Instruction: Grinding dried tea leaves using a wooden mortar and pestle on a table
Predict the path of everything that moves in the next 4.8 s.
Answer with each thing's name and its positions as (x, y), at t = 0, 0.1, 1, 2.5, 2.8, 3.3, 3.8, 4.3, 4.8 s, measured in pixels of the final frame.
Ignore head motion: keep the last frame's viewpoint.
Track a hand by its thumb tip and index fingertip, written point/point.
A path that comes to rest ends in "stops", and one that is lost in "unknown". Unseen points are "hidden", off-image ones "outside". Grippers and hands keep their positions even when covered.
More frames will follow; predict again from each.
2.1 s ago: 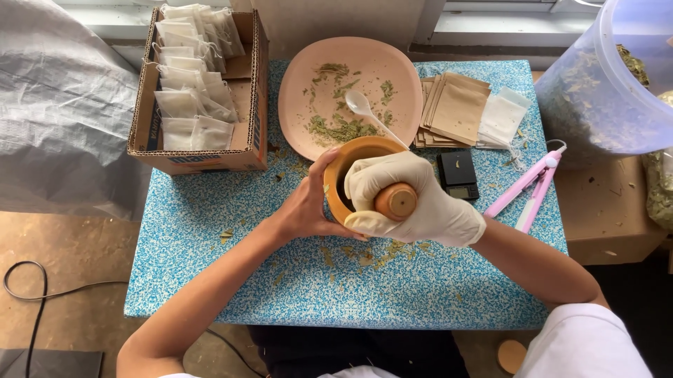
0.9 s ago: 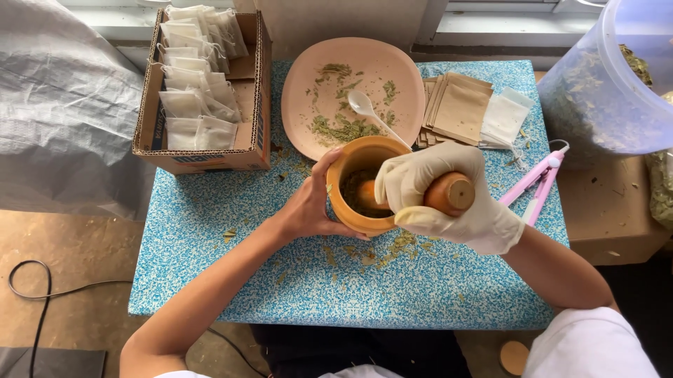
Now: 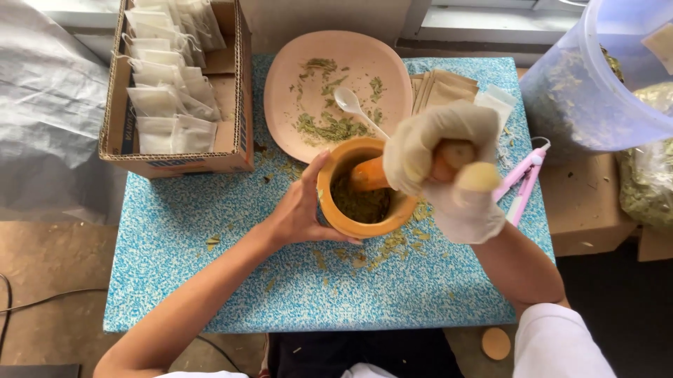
wooden pestle: (410, 167) (402, 162) (401, 176) (386, 185) (389, 173) (374, 179) (386, 156) (380, 186) (396, 189)
right hand: (482, 187)/(419, 182) (426, 160)/(397, 181) (400, 170)/(428, 202) (357, 182)/(398, 217) (355, 157)/(395, 198) (339, 161)/(371, 201) (391, 96)/(397, 149) (348, 190)/(378, 215) (360, 210)/(388, 232)

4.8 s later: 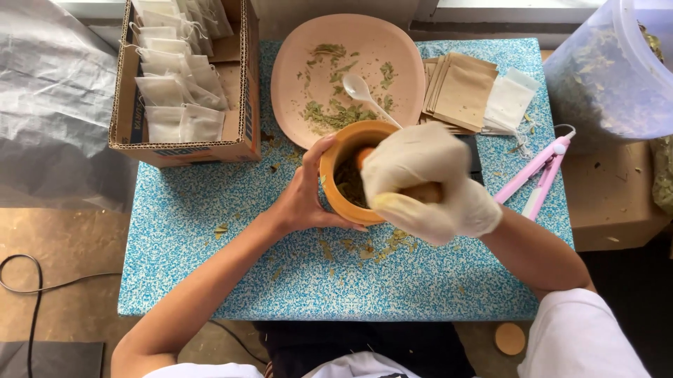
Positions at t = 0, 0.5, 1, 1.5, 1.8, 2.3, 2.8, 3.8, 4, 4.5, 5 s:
wooden pestle: (397, 176) (404, 166) (399, 169) (387, 168) (392, 169) (392, 173) (396, 163) (382, 182) (394, 185) (396, 167) (387, 170)
right hand: (358, 198)/(389, 222) (377, 160)/(417, 191) (378, 164)/(398, 207) (363, 156)/(387, 194) (360, 164)/(390, 197) (350, 182)/(378, 206) (355, 147)/(381, 189) (342, 190)/(367, 205) (352, 198)/(378, 217) (354, 153)/(377, 182) (363, 148)/(388, 185)

